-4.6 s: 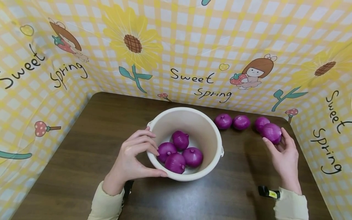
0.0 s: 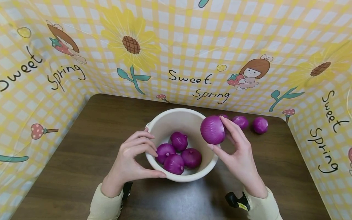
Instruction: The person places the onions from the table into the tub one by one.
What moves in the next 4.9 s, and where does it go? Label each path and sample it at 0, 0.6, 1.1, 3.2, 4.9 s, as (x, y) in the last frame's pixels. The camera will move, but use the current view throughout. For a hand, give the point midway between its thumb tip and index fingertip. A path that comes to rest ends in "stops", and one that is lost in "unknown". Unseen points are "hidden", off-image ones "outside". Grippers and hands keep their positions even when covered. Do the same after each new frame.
purple onion: (213, 130) (206, 133) (200, 138) (170, 144) (170, 144)
right hand: (208, 132) (201, 135) (198, 136) (215, 130) (228, 115)

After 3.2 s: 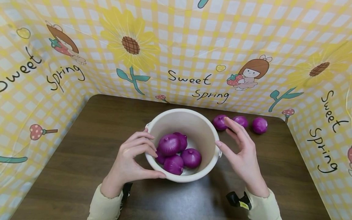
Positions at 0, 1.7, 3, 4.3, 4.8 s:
right hand: (215, 130) (227, 115) (218, 116) (212, 120) (212, 119)

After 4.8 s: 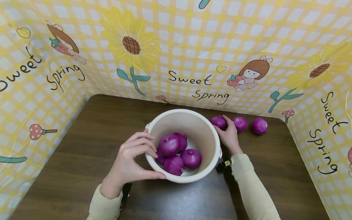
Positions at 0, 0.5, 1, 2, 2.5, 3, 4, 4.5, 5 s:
purple onion: (219, 123) (219, 122) (220, 121) (222, 120) (223, 119) (224, 118) (228, 114) (230, 114) (231, 112)
right hand: (212, 120) (212, 119) (213, 118) (215, 116) (216, 116) (218, 116) (222, 112) (224, 111) (226, 111)

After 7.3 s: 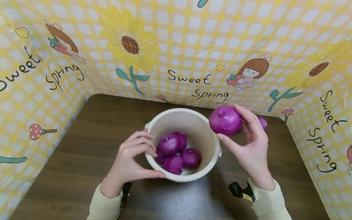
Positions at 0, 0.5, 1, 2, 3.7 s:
purple onion: (225, 121) (218, 126) (213, 131) (207, 137) (190, 160)
right hand: (220, 121) (213, 127) (207, 132) (200, 137) (206, 133)

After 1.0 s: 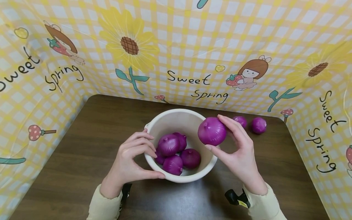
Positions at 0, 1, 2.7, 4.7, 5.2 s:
purple onion: (212, 131) (207, 137) (190, 161) stops
right hand: (207, 133) (200, 138) (205, 133) (224, 120) (227, 118)

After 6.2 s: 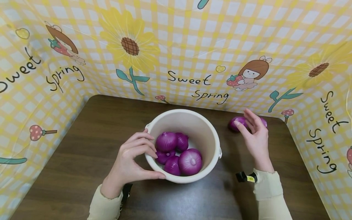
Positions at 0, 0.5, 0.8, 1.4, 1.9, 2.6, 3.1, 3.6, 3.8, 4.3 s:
right hand: (234, 115) (240, 114) (241, 114) (241, 116) (236, 121) stops

